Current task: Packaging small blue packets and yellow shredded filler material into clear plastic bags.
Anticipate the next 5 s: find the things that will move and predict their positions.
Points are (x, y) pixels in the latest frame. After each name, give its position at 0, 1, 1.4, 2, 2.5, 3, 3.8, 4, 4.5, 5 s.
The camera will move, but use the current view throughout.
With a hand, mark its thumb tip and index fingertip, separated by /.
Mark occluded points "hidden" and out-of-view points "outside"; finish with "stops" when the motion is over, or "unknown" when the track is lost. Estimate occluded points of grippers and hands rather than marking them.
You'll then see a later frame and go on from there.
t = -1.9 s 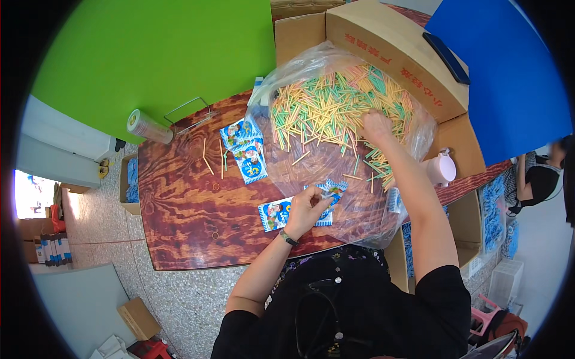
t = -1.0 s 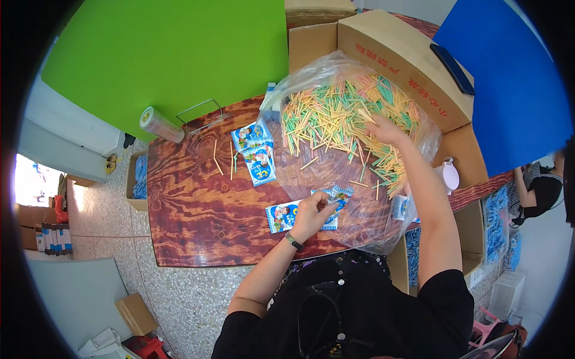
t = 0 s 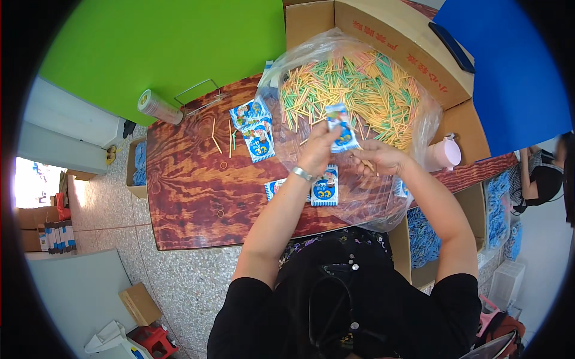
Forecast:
blue candy packet: (341, 128) (324, 158) (324, 159) (328, 161) (304, 152) (261, 140) stops
blue candy packet: (324, 187) (324, 187) (324, 187) (324, 187) (324, 187) (324, 183) (328, 174) (331, 172) (333, 170) (339, 172)
bunch of candy sticks: (365, 162) (356, 134) (340, 145) (337, 158) hidden hidden hidden hidden hidden hidden
left hand: (341, 127)/(345, 123) (322, 168)/(317, 163) (325, 164)/(319, 157) (324, 165)/(324, 156) (304, 159)/(301, 151) (259, 142)/(248, 139) (324, 178)/(320, 165) (328, 174)/(319, 152) (331, 171)/(325, 169) (343, 184)/(332, 186)
right hand: (354, 151)/(350, 156) (362, 144)/(364, 139) (352, 153)/(354, 145) (352, 163)/(349, 147) (321, 148)/(313, 140) (332, 172)/(336, 161) (345, 165)/(336, 158) (347, 159)/(339, 152) (341, 155)/(339, 149) (367, 118)/(368, 110)

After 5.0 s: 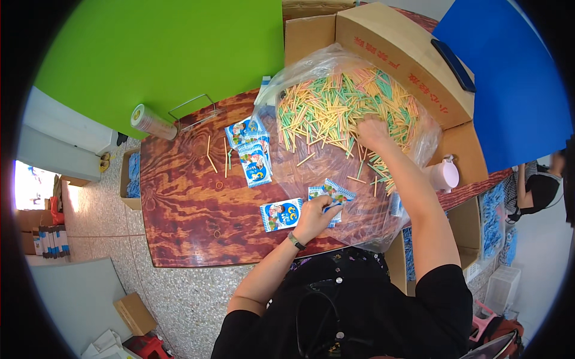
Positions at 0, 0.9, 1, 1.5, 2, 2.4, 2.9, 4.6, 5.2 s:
blue candy packet: (336, 195) (330, 188) (328, 184) (322, 186) (350, 190) (342, 198) (337, 203) (315, 194) (320, 193)
bunch of candy sticks: hidden (365, 158) (364, 160) (372, 149) (366, 156) (373, 137) (341, 140) (335, 185) (332, 189)
left hand: (341, 206)/(329, 208) (331, 192)/(329, 191) (330, 186)/(333, 185) (327, 190)/(333, 187) (350, 186)/(356, 180) (343, 197)/(348, 193) (338, 205)/(340, 200) (320, 192)/(310, 191) (323, 191)/(320, 181)
right hand: (364, 136)/(365, 127) (362, 147)/(354, 150) (362, 148)/(356, 155) (366, 146)/(362, 152) (360, 156)/(356, 149) (360, 141)/(358, 146) (343, 144)/(345, 140) (343, 197)/(348, 188) (343, 196)/(337, 173)

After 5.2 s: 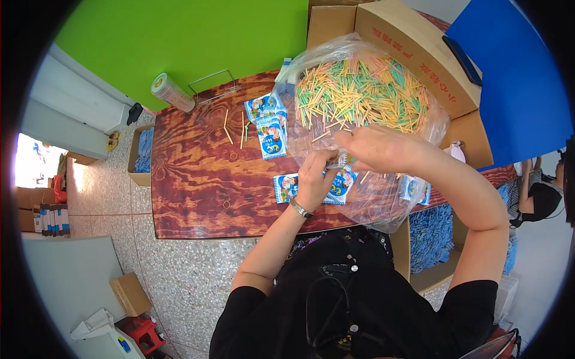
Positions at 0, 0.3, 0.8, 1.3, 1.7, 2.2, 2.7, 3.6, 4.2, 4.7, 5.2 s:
blue candy packet: (337, 162) (330, 151) (268, 138) (280, 143) stops
blue candy packet: (341, 184) (341, 184) (341, 184) (344, 172) (342, 168) (344, 155) (318, 150) (333, 136) (371, 123) (380, 116) (369, 118)
bunch of candy sticks: hidden hidden hidden hidden hidden hidden hidden (367, 120) (380, 141) (371, 149) (368, 151)
left hand: (337, 165)/(335, 154) (331, 162)/(328, 148) (261, 145)/(259, 148) (282, 141)/(272, 130) (339, 177)/(338, 173) (341, 172)/(331, 173) (325, 167)/(314, 167) (331, 145)/(331, 141) (354, 126)/(358, 123) (364, 118)/(367, 119) (354, 119)/(356, 120)
right hand: (358, 167)/(353, 145) (348, 149)/(342, 136) (353, 121)/(351, 117) (345, 171)/(348, 159) (347, 164)/(346, 158) (353, 153)/(350, 143) (362, 104)/(350, 98) (361, 114)/(360, 116) (374, 128)/(368, 129) (368, 155)/(359, 144) (364, 145)/(359, 144)

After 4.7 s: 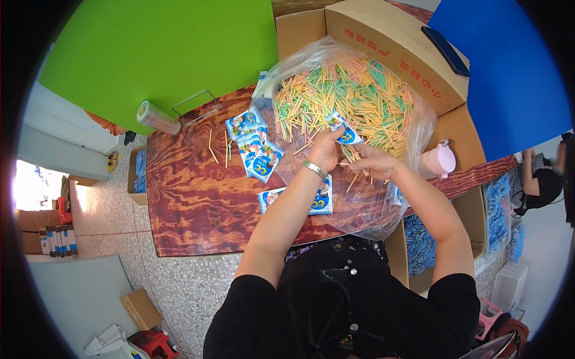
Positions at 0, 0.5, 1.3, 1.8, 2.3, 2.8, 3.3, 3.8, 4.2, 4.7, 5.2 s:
blue candy packet: (343, 129) (334, 131) (311, 144) (318, 185) (313, 189) (310, 190) (309, 190) (320, 177) (311, 181) (329, 198) (323, 193)
bunch of candy sticks: (352, 156) (350, 158) (355, 147) (353, 165) (347, 180) (349, 174) (357, 183) (354, 192) (352, 178) (351, 186) (353, 167)
left hand: (343, 125)/(347, 125) (333, 127)/(336, 127) (312, 142)/(314, 135) (319, 190)/(322, 183) (318, 193)/(314, 193) (316, 193)/(308, 195) (316, 194)/(309, 195) (325, 177)/(332, 171) (318, 182)/(321, 175) (333, 206)/(325, 205) (325, 201)/(317, 198)
right hand: (349, 163)/(340, 152) (346, 152)/(341, 152) (351, 151)/(350, 153) (362, 171)/(365, 167) (354, 176)/(357, 175) (356, 166)/(358, 164) (362, 162)/(363, 157) (343, 184)/(340, 186) (349, 176)/(351, 177) (360, 186)/(357, 180) (360, 175)/(364, 172)

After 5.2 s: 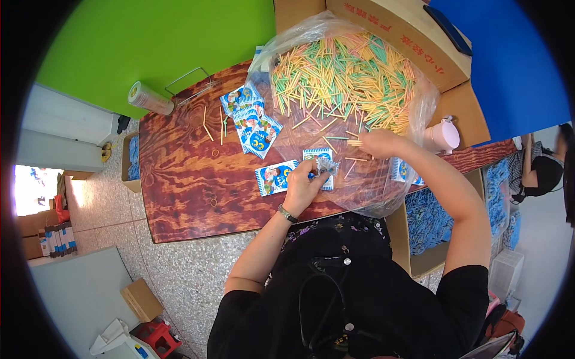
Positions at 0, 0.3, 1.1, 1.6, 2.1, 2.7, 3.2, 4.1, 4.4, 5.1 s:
blue candy packet: (324, 168) (326, 164) (317, 157) (312, 149) (264, 142) (260, 126) (257, 119) (260, 115) stops
blue candy packet: (317, 163) (317, 163) (317, 163) (317, 163) (317, 163) (317, 163) (317, 163) (313, 158) (311, 156) (320, 146)
bunch of candy sticks: (355, 143) (351, 144) (335, 148) hidden hidden hidden hidden hidden hidden hidden
left hand: (326, 176)/(318, 173) (326, 171)/(319, 167) (317, 159)/(312, 153) (318, 158)/(309, 141) (251, 140)/(244, 135) (262, 131)/(239, 120) (264, 129)/(241, 115) (255, 120)/(242, 109) (294, 151)/(286, 130) (323, 156)/(314, 155)
right hand: (362, 151)/(365, 147) (353, 147)/(356, 144) (351, 151)/(351, 144) (324, 149)/(313, 129) (271, 129)/(277, 122) (261, 112)/(261, 106) (259, 113)/(269, 93) (321, 156)/(317, 138) (327, 148)/(316, 137) (328, 147)/(324, 139)

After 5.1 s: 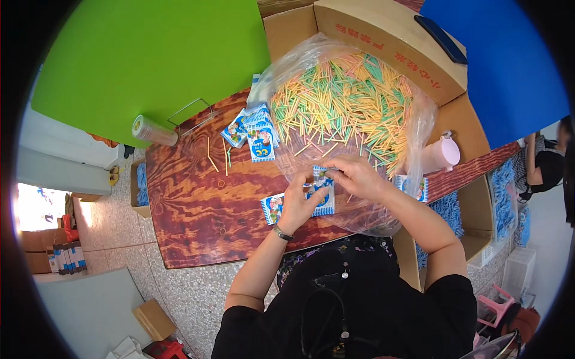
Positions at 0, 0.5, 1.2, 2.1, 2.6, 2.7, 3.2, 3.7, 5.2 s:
blue candy packet: (319, 182) (316, 185) (313, 185) (318, 186) (327, 189) (328, 190) (324, 188) (323, 192) (314, 187)
bunch of candy sticks: hidden hidden hidden (345, 127) (359, 145) (358, 146) (361, 170) (359, 170) (336, 171)
left hand: (325, 184)/(317, 183) (320, 191)/(316, 185) (321, 192)/(313, 193) (325, 196)/(318, 191) (330, 198)/(326, 194) (331, 200)/(327, 196) (329, 199)/(323, 195) (328, 198)/(317, 189) (317, 188)/(308, 177)
right hand: (330, 176)/(325, 168) (322, 124)/(337, 119) (321, 127)/(336, 117) (339, 127)/(343, 130) (362, 154)/(362, 140) (363, 154)/(366, 141) (368, 167)/(371, 166) (367, 172)/(369, 168) (353, 170)/(351, 168)

